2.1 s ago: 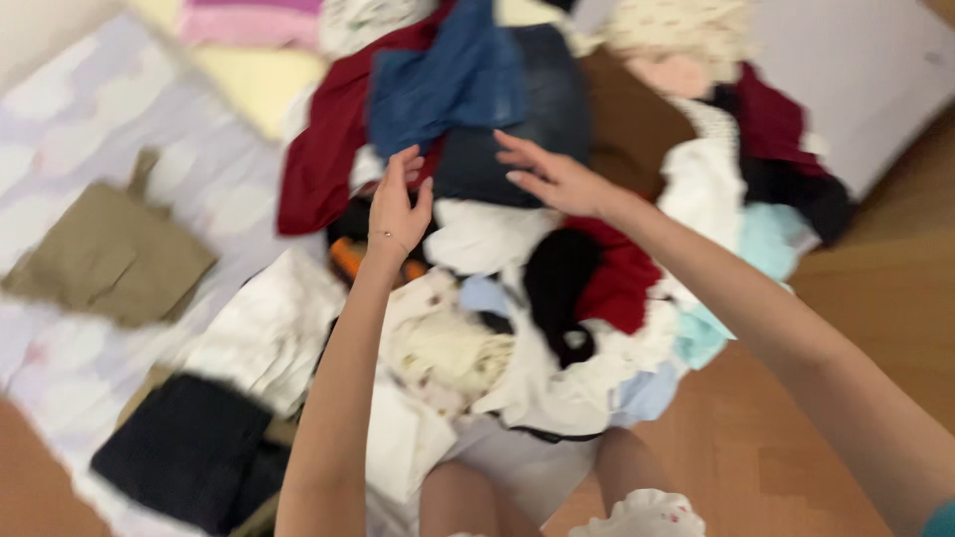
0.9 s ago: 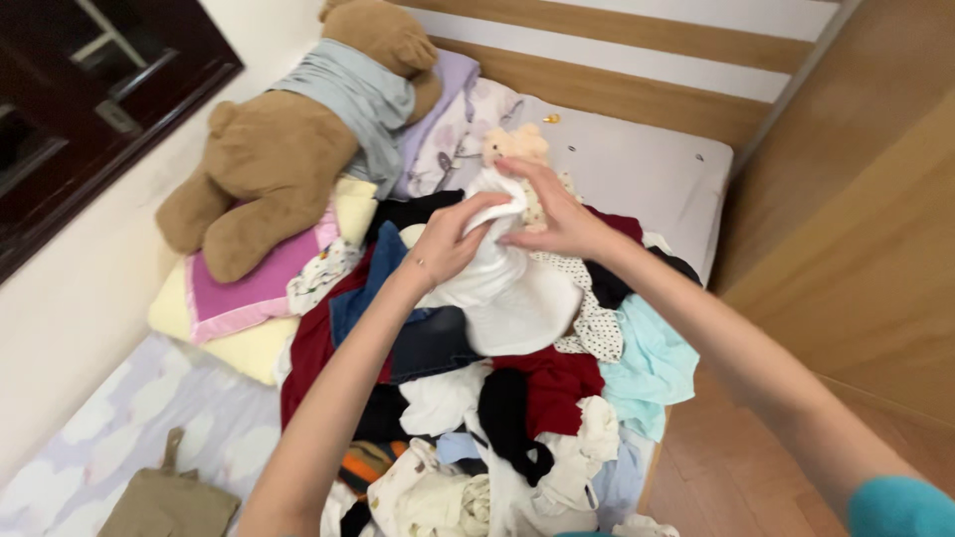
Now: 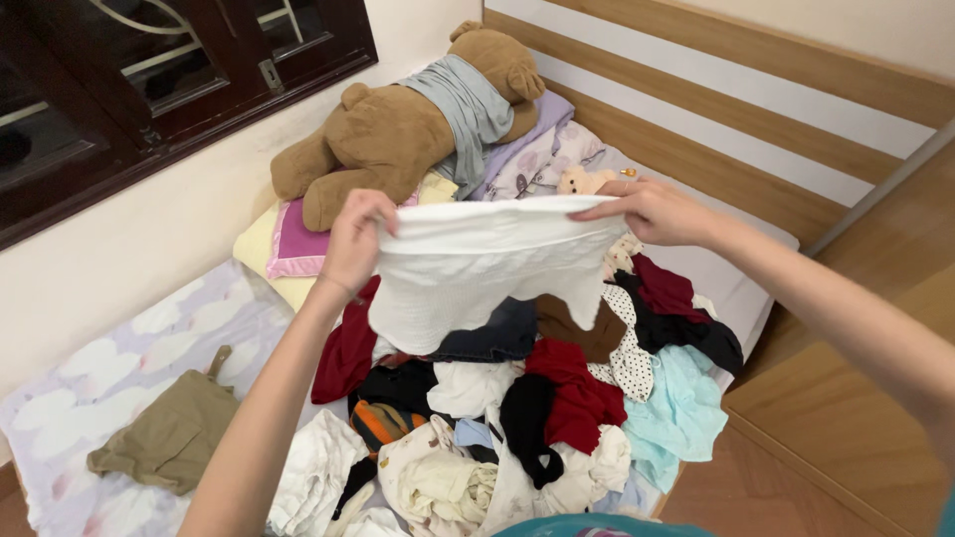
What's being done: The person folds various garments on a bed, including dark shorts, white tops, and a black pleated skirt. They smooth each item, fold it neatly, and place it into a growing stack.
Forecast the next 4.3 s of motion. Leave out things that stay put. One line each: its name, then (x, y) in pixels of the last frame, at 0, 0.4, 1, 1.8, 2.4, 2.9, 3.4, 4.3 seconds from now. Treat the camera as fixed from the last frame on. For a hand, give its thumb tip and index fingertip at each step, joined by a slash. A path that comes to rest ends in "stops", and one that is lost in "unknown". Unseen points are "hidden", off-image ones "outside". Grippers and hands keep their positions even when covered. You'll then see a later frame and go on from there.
white ribbed top: (489, 268) (527, 305) (520, 287) (538, 266) (528, 292) (486, 183) (488, 232) (362, 321)
left hand: (377, 222)/(394, 220) (433, 296)/(421, 273) (495, 219)/(494, 240) (489, 227)/(485, 207) (419, 177)/(479, 203) (434, 202)/(451, 178) (411, 206)/(446, 213) (323, 340)/(327, 327)
right hand: (639, 215)/(577, 220) (677, 232)/(638, 244) (575, 219)/(564, 220) (581, 179)/(575, 154) (554, 249)/(530, 230) (543, 176)/(516, 156) (516, 172)/(491, 158) (382, 309)/(375, 305)

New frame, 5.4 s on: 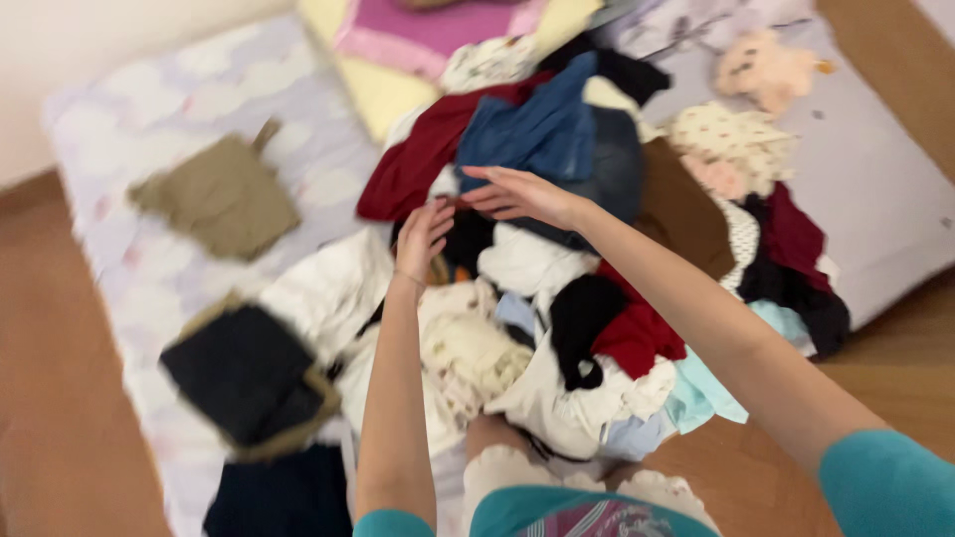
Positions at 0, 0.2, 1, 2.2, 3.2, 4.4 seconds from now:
dark denim shorts: (604, 179) (604, 179) (633, 164) (875, 110) outside outside
left hand: (428, 210)/(442, 207) (501, 204)/(507, 201) (567, 212)/(582, 192) (699, 101)/(728, 107) (871, 185)/(834, 31) (552, 141)/(604, 34)
right hand: (496, 172)/(471, 170) (592, 200)/(590, 175) (659, 217)/(651, 233) (776, 123)/(839, 50) outside/(811, 38) (936, 43)/outside

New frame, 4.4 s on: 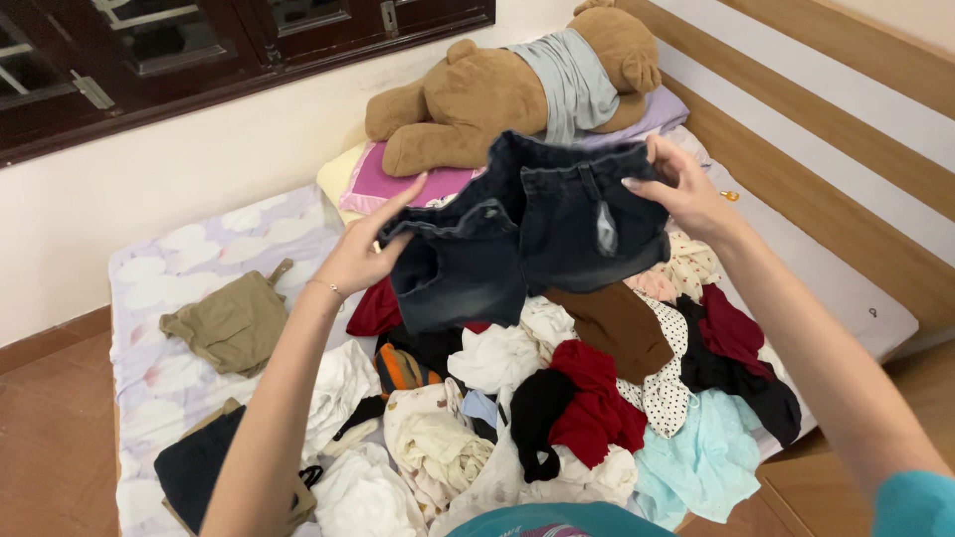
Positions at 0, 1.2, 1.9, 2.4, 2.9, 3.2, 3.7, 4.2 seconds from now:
dark denim shorts: (522, 231) (528, 178) (550, 263) (540, 284) (542, 312) (538, 317) (538, 343) (541, 351)
left hand: (406, 241)/(421, 188) (547, 180)/(545, 145) (516, 234)/(508, 210) (516, 348)/(520, 320) (520, 345)/(504, 301) (519, 367)/(529, 334) (518, 371)/(517, 356) (507, 350)/(488, 346)
right hand: (627, 185)/(652, 177) (539, 168)/(536, 132) (571, 195)/(558, 176) (577, 321)/(567, 313) (572, 334)/(584, 320) (569, 352)/(567, 327) (580, 362)/(577, 350) (571, 333)/(591, 328)

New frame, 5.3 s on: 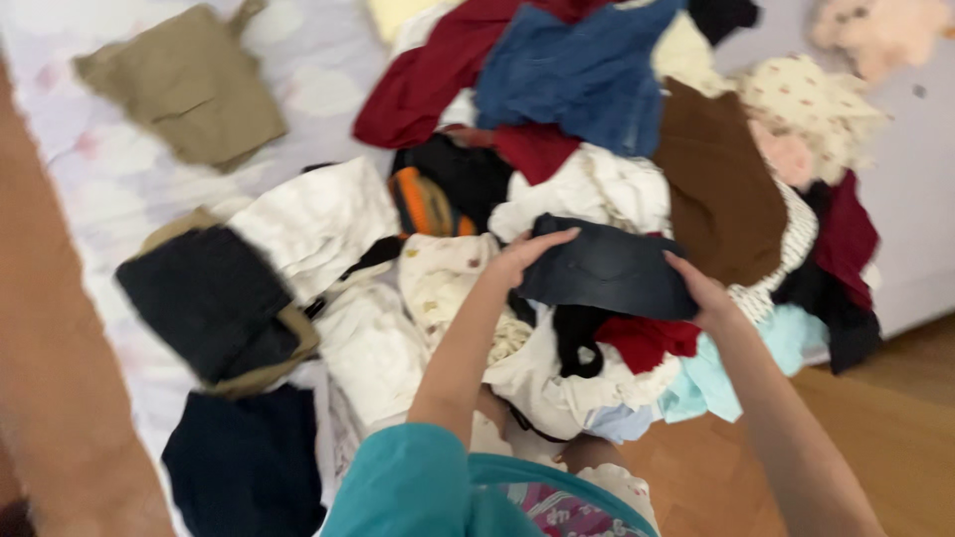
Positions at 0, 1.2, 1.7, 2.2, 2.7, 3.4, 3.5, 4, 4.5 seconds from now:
dark denim shorts: (604, 272) (158, 307) (159, 300) (213, 322) stops
white drawstring top: (627, 191) (627, 191) (627, 191) (627, 191) (661, 207) (661, 347) (672, 362) (883, 204) (661, 258)
left hand: (571, 231)/(551, 237) (166, 361)/(87, 379) (199, 287)/(151, 272) (288, 222)/(237, 198) (593, 266)/(585, 193) (581, 313)/(571, 305) (582, 331)/(580, 316) (777, 79)/(769, 60) (581, 349)/(614, 258)
right hand: (671, 257)/(659, 263) (205, 262)/(170, 214) (278, 263)/(261, 238) (598, 230)/(639, 179) (665, 262)/(665, 252) (643, 478)/(656, 463) (675, 485)/(670, 464) outside (858, 309)/(841, 287)

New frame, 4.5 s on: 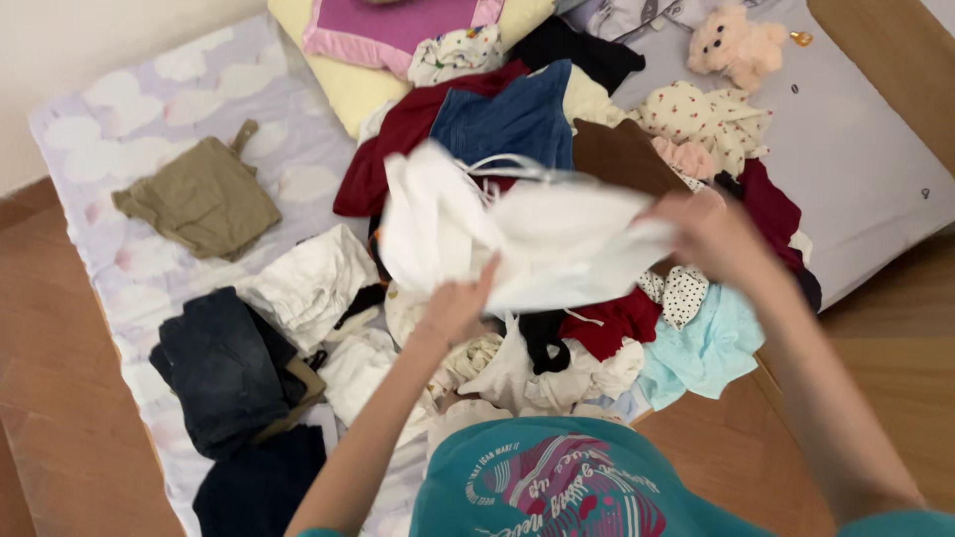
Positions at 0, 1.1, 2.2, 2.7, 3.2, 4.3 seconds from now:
white drawstring top: (522, 239) (557, 180) (542, 177) (512, 233) (515, 227) (507, 220)
left hand: (497, 330)/(501, 250) (439, 164)/(410, 154) (356, 136)/(347, 155) (375, 198)/(350, 193) (315, 162)/(295, 197) (352, 211)/(354, 186)
right hand: (665, 243)/(642, 228) (822, 49)/(848, 40) (742, 71)/(716, 81) (684, 105)/(701, 85) (782, 71)/(733, 77) (724, 14)/(726, 1)

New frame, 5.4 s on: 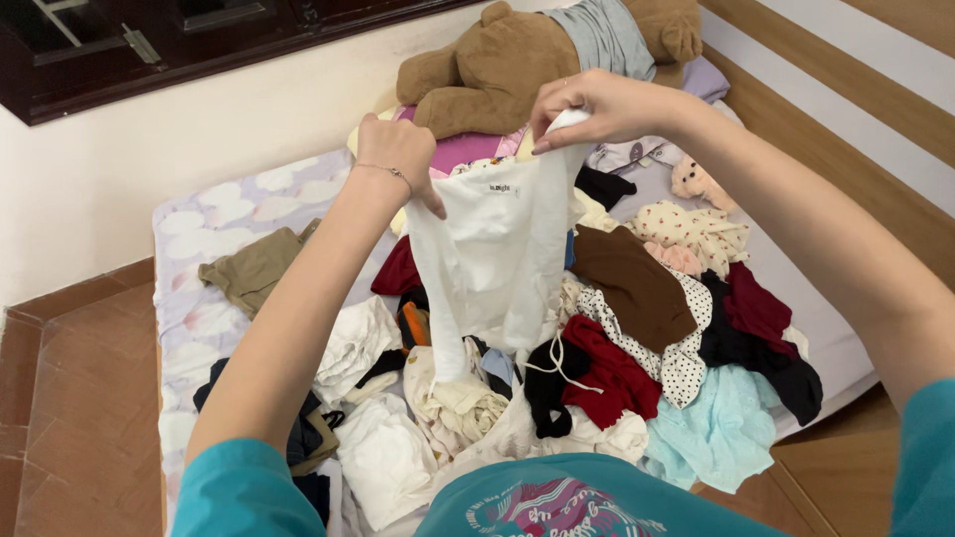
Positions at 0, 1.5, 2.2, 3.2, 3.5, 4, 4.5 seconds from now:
white drawstring top: (495, 254) (520, 223) (545, 267) (527, 223) (534, 225) (545, 200) (559, 219)
left hand: (438, 219)/(407, 176) (509, 239)/(499, 183) (485, 182)/(532, 191) (507, 163)/(526, 169) (511, 171)/(512, 174) (498, 171)/(497, 191) (520, 201)/(518, 190)
right hand: (542, 151)/(551, 143) (543, 119)/(545, 92) (570, 158)/(570, 159) (551, 193)/(538, 176) (554, 188)/(546, 182) (570, 194)/(570, 145) (569, 144)/(560, 146)

